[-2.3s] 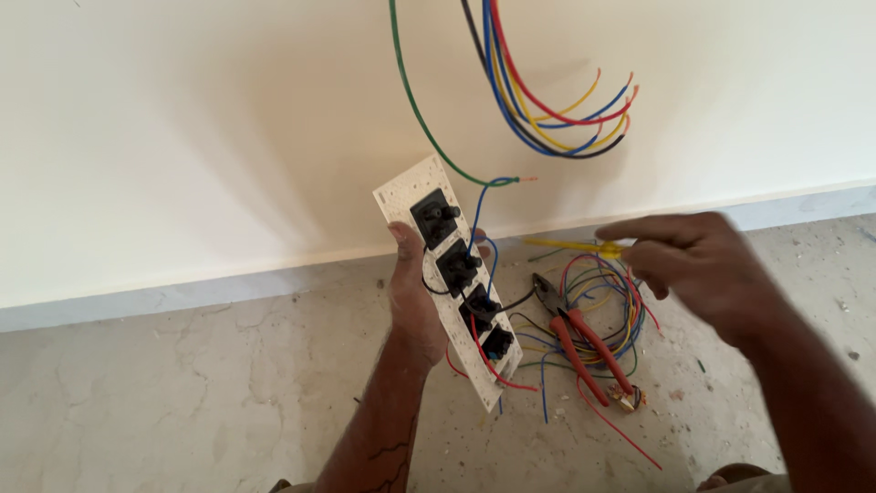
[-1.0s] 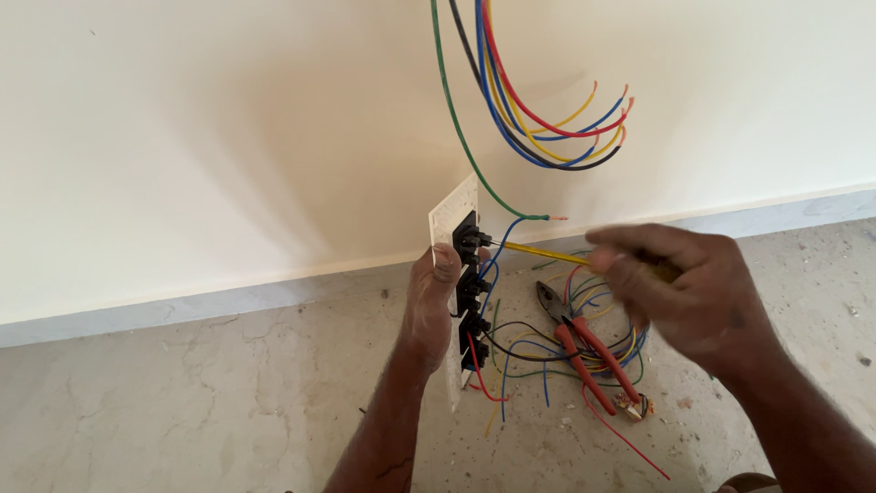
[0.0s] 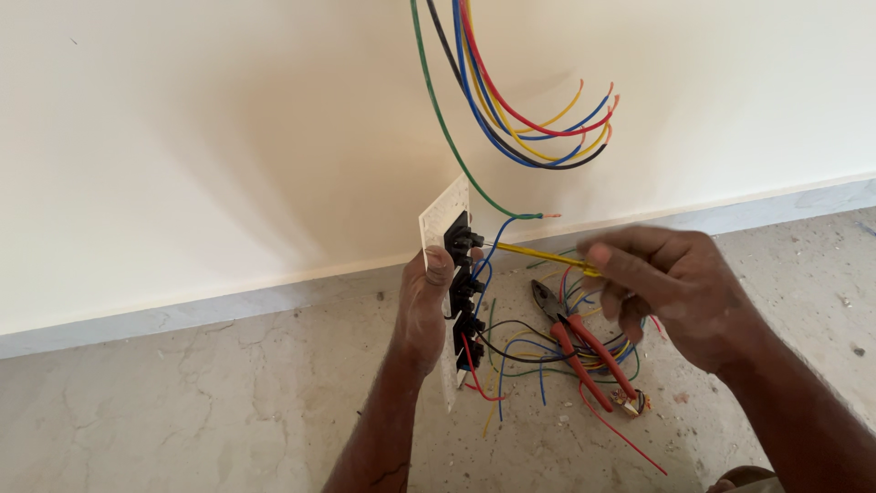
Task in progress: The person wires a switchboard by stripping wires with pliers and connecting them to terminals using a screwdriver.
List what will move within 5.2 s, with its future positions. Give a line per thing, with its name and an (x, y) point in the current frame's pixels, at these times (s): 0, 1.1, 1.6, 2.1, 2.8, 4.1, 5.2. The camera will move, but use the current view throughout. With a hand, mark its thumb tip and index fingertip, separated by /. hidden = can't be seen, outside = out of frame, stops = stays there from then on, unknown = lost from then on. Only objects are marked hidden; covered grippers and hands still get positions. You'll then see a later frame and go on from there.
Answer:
white switchboard with black sockets: (456, 292) (456, 291) (450, 295) (459, 304) (478, 320) (505, 346) (534, 365)
yellow screwdriver: (575, 262) (575, 263) (594, 257) (625, 306) (620, 251) (611, 311) (621, 309)
long green wire: (441, 123) (441, 123) (441, 123) (441, 123) (520, 125) (489, 157) (489, 157)
left hand: (431, 250)/(476, 243) (432, 245)/(478, 248) (428, 235)/(463, 249) (455, 238)/(491, 249) (438, 242)/(508, 273) (445, 237)/(549, 268) (495, 248)/(587, 287)
right hand: (594, 261)/(588, 265) (597, 257)/(585, 260) (604, 272)/(597, 258) (572, 262)/(573, 237) (569, 242)/(567, 224) (823, 169)/(734, 169) (786, 162)/(723, 162)

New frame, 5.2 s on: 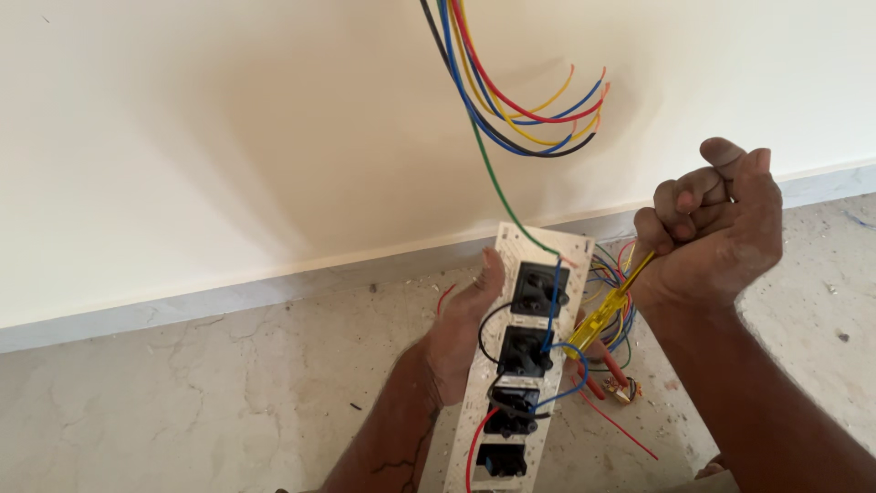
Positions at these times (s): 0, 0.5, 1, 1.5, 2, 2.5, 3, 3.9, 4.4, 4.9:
white switchboard with black sockets: (524, 359) (534, 364) (499, 335) (468, 349) (484, 361) (490, 354) (479, 363) (481, 351) (499, 348) (494, 347)
yellow screwdriver: (610, 301) (613, 307) (566, 266) (626, 225) (610, 272) (661, 295) (703, 311) (619, 276) (644, 267) (680, 224)
long green wire: (483, 153) (483, 153) (483, 153) (429, 148) (434, 158) (454, 149) (499, 152) (527, 123) (500, 129) (482, 121)
left hand: (484, 242)/(576, 280) (484, 265)/(597, 304) (465, 257)/(535, 264) (446, 245)/(524, 273) (470, 250)/(546, 303) (467, 251)/(509, 275) (471, 265)/(574, 314) (438, 269)/(539, 273) (476, 265)/(558, 264) (461, 267)/(552, 267)
right hand: (771, 153)/(710, 154) (722, 159)/(685, 165) (582, 216)/(567, 221) (573, 236)/(569, 206) (545, 274)/(535, 249) (568, 273)/(549, 267) (594, 292)/(593, 284) (559, 249)/(563, 243) (566, 248)/(564, 228) (579, 228)/(579, 198)

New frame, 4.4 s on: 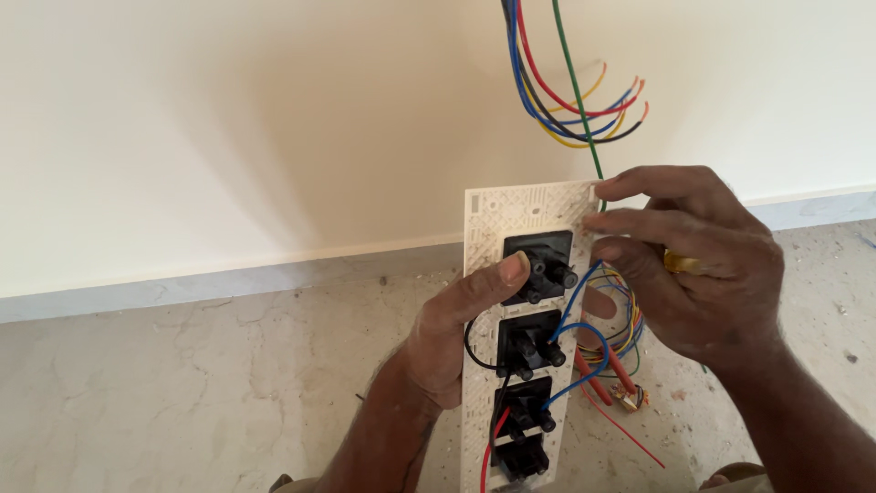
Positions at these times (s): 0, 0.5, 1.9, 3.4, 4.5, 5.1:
yellow screwdriver: (680, 263) (718, 223) (640, 320) (668, 290) (642, 317) (628, 302)
long green wire: (579, 103) (551, 100) (589, 109) (584, 120) (573, 127) (580, 118)
left hand: (511, 252)/(590, 257) (497, 253)/(584, 259) (503, 246)/(589, 262) (521, 242)/(586, 265) (502, 246)/(592, 266) (489, 227)/(587, 263)
right hand: (600, 241)/(599, 221) (613, 222)/(613, 193) (571, 278)/(580, 249) (593, 231)/(592, 245) (584, 260)/(587, 248) (578, 253)/(590, 240)

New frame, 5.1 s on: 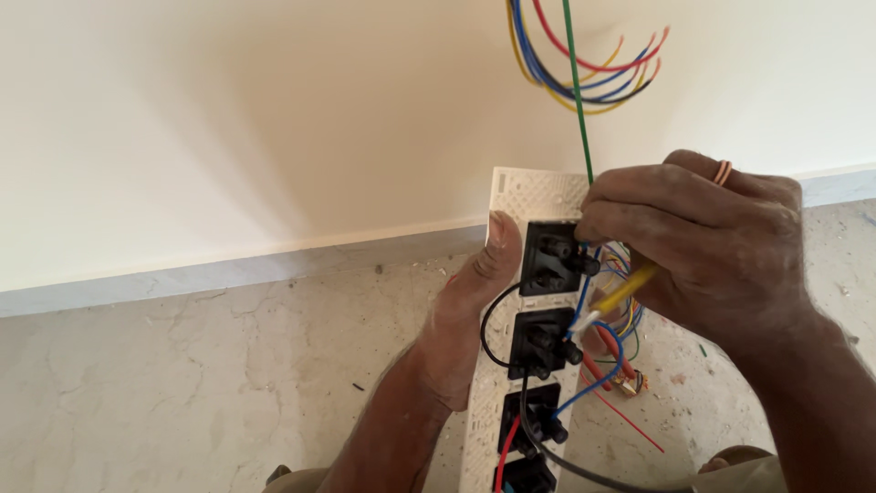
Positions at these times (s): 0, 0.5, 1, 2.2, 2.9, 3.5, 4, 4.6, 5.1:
white switchboard with black sockets: (538, 334) (533, 332) (493, 287) (432, 251) (433, 251) (437, 256) stops
yellow screwdriver: (627, 289) (641, 314) (626, 214) (575, 224) (575, 237) (571, 241) (584, 241) (564, 252) (563, 260)
long green wire: (578, 96) (585, 98) (449, 77) stops
left hand: (484, 214)/(585, 251) (503, 210)/(593, 265) (459, 208)/(529, 223) (393, 188)/(460, 201) (415, 197)/(446, 232) (420, 207)/(451, 236) (433, 213)/(438, 256) (428, 219)/(442, 244) (432, 218)/(446, 252)
right hand: (576, 240)/(589, 226) (585, 235)/(593, 228) (583, 222)/(589, 206) (597, 232)/(596, 215) (574, 257)/(599, 236) (574, 260)/(595, 233) (580, 257)/(606, 243) (565, 263)/(569, 259) (568, 276)/(576, 256)

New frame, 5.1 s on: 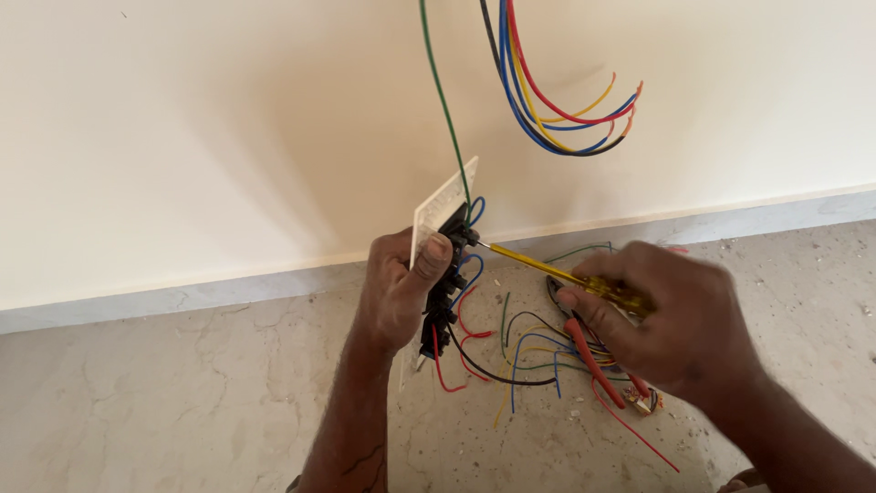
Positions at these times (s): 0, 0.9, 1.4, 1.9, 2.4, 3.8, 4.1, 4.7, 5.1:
white switchboard with black sockets: (445, 281) (455, 262) (450, 253) (454, 253) (464, 242) (453, 257) (455, 255) (480, 287) (478, 291)
yellow screwdriver: (568, 278) (570, 269) (566, 277) (572, 272) (573, 272) (573, 279) (579, 273) (601, 264) (665, 253)
left hand: (437, 239)/(454, 270) (469, 239)/(478, 234) (465, 242)/(472, 242) (468, 246)/(476, 230) (472, 245)/(483, 239) (475, 251)/(475, 242) (472, 253)/(470, 259) (502, 279)/(473, 187) (447, 239)/(474, 195)
right hand: (573, 294)/(582, 273) (578, 275)/(581, 281) (568, 295)/(583, 278) (578, 289)/(588, 275) (596, 271)/(595, 288) (575, 298)/(591, 273) (577, 280)/(587, 271) (624, 274)/(614, 252) (630, 250)/(635, 247)

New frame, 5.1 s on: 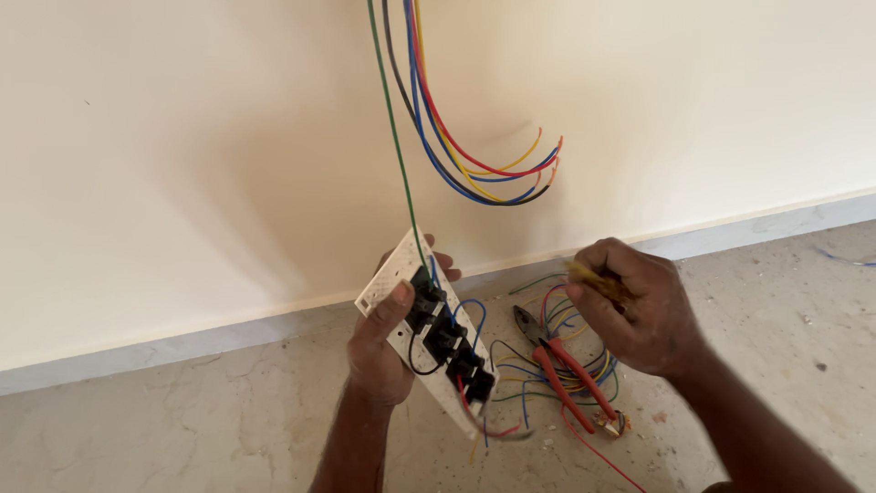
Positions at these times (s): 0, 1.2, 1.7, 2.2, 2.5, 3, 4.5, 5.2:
white switchboard with black sockets: (434, 331) (429, 332) (422, 324) (419, 283) (416, 265) (407, 251) (401, 251) (398, 248)
yellow screwdriver: (600, 283) (549, 216) (537, 315) (534, 279) (537, 263) (547, 236) (516, 352) (516, 352)
red-handled pliers: (553, 360) (553, 360) (553, 360) (553, 360) (553, 360) (553, 360) (544, 349) (553, 328)
long black wire: (426, 145) (426, 142) (445, 167) (433, 175) (431, 170) (444, 169) (465, 172) (465, 172)
left hand: (399, 286)/(426, 241) (384, 275)/(430, 237) (379, 266)/(426, 238) (392, 250)/(419, 256) (403, 254)/(400, 228) (488, 342)/(483, 313) (476, 296)/(474, 276) (456, 284)/(463, 276)
right hand: (569, 283)/(574, 280) (518, 215)/(517, 187) (500, 281)/(505, 268) (479, 292)/(479, 280) (486, 279)/(485, 270) (500, 266)/(490, 263) (541, 365)/(563, 349) (539, 357)/(551, 369)

